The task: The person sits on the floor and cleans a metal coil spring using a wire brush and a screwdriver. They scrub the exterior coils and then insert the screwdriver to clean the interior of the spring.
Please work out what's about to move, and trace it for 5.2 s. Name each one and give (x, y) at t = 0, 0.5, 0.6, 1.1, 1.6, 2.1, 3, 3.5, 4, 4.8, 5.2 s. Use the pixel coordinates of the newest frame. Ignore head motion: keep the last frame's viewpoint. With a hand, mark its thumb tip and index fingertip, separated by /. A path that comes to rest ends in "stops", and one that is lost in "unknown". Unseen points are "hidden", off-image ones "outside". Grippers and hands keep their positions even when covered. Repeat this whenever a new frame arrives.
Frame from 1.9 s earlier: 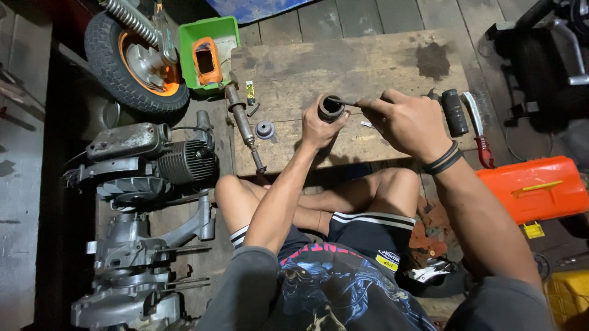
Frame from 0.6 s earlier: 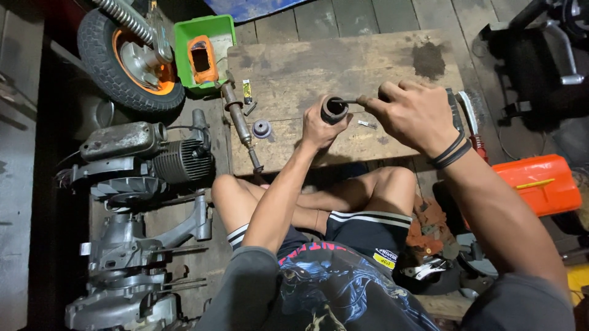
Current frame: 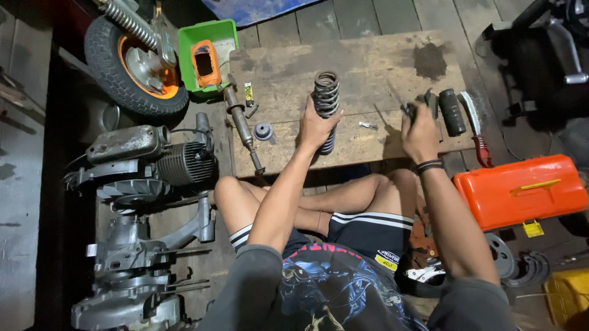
metal coil spring: (326, 107) (307, 81) (301, 77) (271, 110) (253, 114) (244, 127) (294, 95) (263, 72) (270, 83) (304, 78) (306, 86)
black-handled screwdriver: (407, 109) (403, 133) (407, 130) (420, 139) (451, 131) (432, 116) (367, 89) (345, 155) (350, 111) (363, 88) (361, 86)
left hand: (342, 110)/(319, 91) (331, 90)/(308, 75) (325, 85)/(301, 69) (256, 99)/(231, 113) (249, 113)/(216, 109) (216, 108)/(220, 141) (272, 65)/(283, 88) (253, 46)/(231, 70) (286, 57)/(252, 58) (312, 100)/(298, 73) (310, 108)/(301, 76)
right hand: (405, 116)/(412, 106) (403, 138)/(411, 130) (409, 135)/(410, 128) (418, 145)/(425, 136) (449, 140)/(450, 129) (424, 130)/(434, 105) (358, 103)/(363, 93) (346, 157)/(346, 152) (352, 118)/(353, 108) (364, 92)/(362, 85) (362, 94)/(364, 79)

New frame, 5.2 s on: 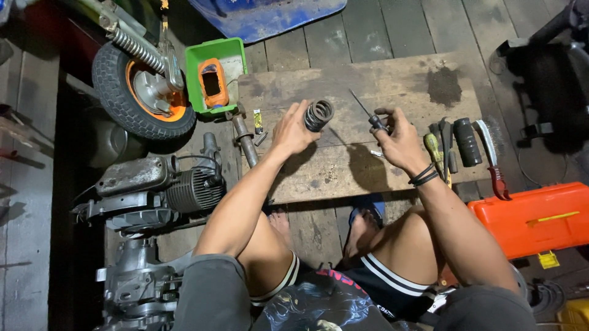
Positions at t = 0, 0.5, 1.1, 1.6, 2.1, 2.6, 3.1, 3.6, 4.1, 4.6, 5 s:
metal coil spring: (317, 117) (308, 109) (295, 112) (302, 129) (306, 135) (309, 137) (309, 136) (308, 138) (310, 138) stops
black-handled screwdriver: (375, 120) (376, 122) (389, 115) (408, 138) (383, 139) (381, 141) (396, 145) (402, 148) (396, 142) (410, 148) (391, 139)
left hand: (320, 140)/(311, 106) (311, 132)/(302, 98) (309, 131)/(326, 100) (314, 144)/(320, 111) (326, 148)/(327, 121) (329, 149)/(330, 123) (327, 152)/(328, 122) (328, 152)/(329, 122) (329, 152)/(331, 122) (329, 155)/(332, 120) (336, 155)/(339, 121)
right hand: (375, 130)/(378, 113) (375, 127)/(375, 119) (397, 132)/(389, 99) (401, 138)/(405, 128) (370, 142)/(376, 132) (368, 145)/(372, 134) (381, 145)/(387, 138) (392, 146)/(392, 138) (388, 142)/(391, 135) (401, 152)/(403, 140) (378, 140)/(384, 133)

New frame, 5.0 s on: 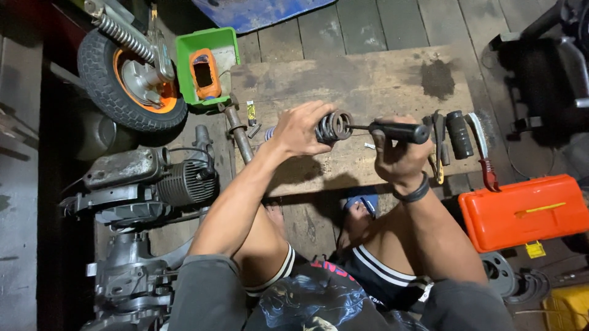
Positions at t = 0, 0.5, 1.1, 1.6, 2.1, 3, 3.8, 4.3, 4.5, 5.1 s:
metal coil spring: (311, 130) (317, 131) (314, 131) (315, 129) (313, 118) (308, 111) (335, 132) (333, 140) (332, 139) (328, 136)
black-handled screwdriver: (388, 131) (391, 130) (396, 133) (394, 134) (395, 142) (400, 140) (422, 137) (402, 172) (384, 173) (378, 167)
left hand: (332, 147)/(336, 112) (338, 145)/(341, 111) (331, 147)/(339, 113) (333, 147)/(341, 112) (326, 135)/(337, 109) (330, 124)/(341, 111) (345, 140)/(348, 118) (330, 159)/(351, 139) (335, 151)/(349, 140) (333, 143)/(344, 139)
right hand: (375, 131)/(381, 125) (380, 131)/(385, 128) (385, 137)/(385, 129) (379, 136)/(379, 131) (374, 141)/(381, 133) (396, 132)/(401, 134) (413, 130)/(435, 124) (431, 175)/(403, 181) (393, 189)/(388, 189) (393, 187)/(382, 187)

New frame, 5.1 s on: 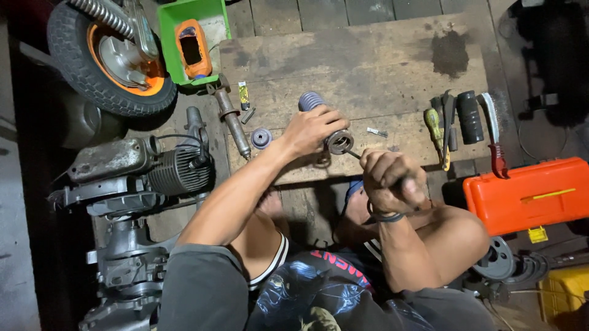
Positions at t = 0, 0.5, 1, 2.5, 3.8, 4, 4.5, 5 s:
metal coil spring: (326, 123) (324, 122) (325, 124) (319, 122) (315, 121) (314, 120) (312, 121) (309, 122)
black-handled screwdriver: (379, 166) (373, 163) (366, 158) (358, 156) (354, 151) (363, 157) (345, 147) (348, 153)
left hand: (332, 130)/(344, 127) (323, 130)/(340, 124) (325, 135)/(344, 128) (317, 132)/(338, 122) (313, 131)/(329, 119) (317, 132)/(329, 118) (318, 133)/(328, 121) (316, 132)/(319, 119)
right hand: (395, 190)/(383, 187) (394, 182)/(375, 183) (385, 168)/(370, 171) (374, 168)/(360, 172) (376, 155)/(361, 161) (389, 166)/(375, 170) (363, 149)/(347, 155) (374, 156)/(357, 161)

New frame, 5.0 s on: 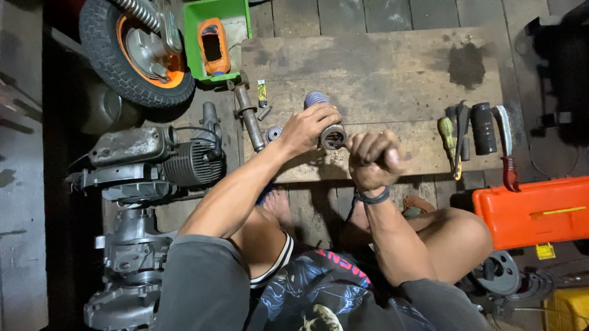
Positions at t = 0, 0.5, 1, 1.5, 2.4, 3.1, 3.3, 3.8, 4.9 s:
metal coil spring: (325, 121) (325, 120) (320, 121) (318, 118) (323, 93) (312, 106) (317, 106) (339, 125) (361, 123)
black-handled screwdriver: (364, 151) (370, 151) (367, 156) (350, 147) (422, 102) (425, 122) (412, 124) (418, 115) (438, 111)
left hand: (331, 132)/(335, 120) (331, 131)/(333, 118) (328, 134)/(329, 114) (324, 126)/(325, 109) (337, 112)/(312, 72) (314, 122)/(308, 85) (313, 124)/(311, 85) (325, 138)/(338, 104) (343, 130)/(370, 104)
right hand: (391, 155)/(373, 160) (403, 156)/(383, 161) (401, 159)/(381, 165) (349, 153)/(370, 152) (426, 75)/(427, 76) (437, 88)/(442, 95) (408, 99)/(424, 116) (412, 116)/(418, 109) (439, 104)/(452, 98)

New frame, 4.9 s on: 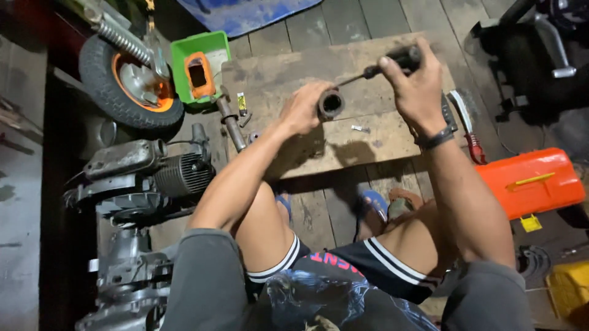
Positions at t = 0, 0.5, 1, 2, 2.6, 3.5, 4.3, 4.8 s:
metal coil spring: (329, 105) (334, 121) (328, 116) (338, 119) (335, 115) (339, 114) stops
black-handled screwdriver: (382, 67) (401, 83) (385, 136) (389, 136) (380, 123) (388, 123) (387, 122) (382, 123)
left hand: (316, 114)/(335, 86) (326, 125)/(339, 107) (335, 135)/(342, 117) (339, 142)/(356, 119) (338, 138)/(354, 112) (339, 136)/(355, 110) (344, 141)/(362, 119) (345, 139)/(362, 116)
right hand: (381, 59)/(392, 54) (401, 75)/(407, 73) (390, 139)/(395, 132) (395, 137)/(396, 132) (380, 116)/(384, 118) (390, 119)/(392, 119) (387, 117)/(390, 118) (379, 117)/(380, 120)

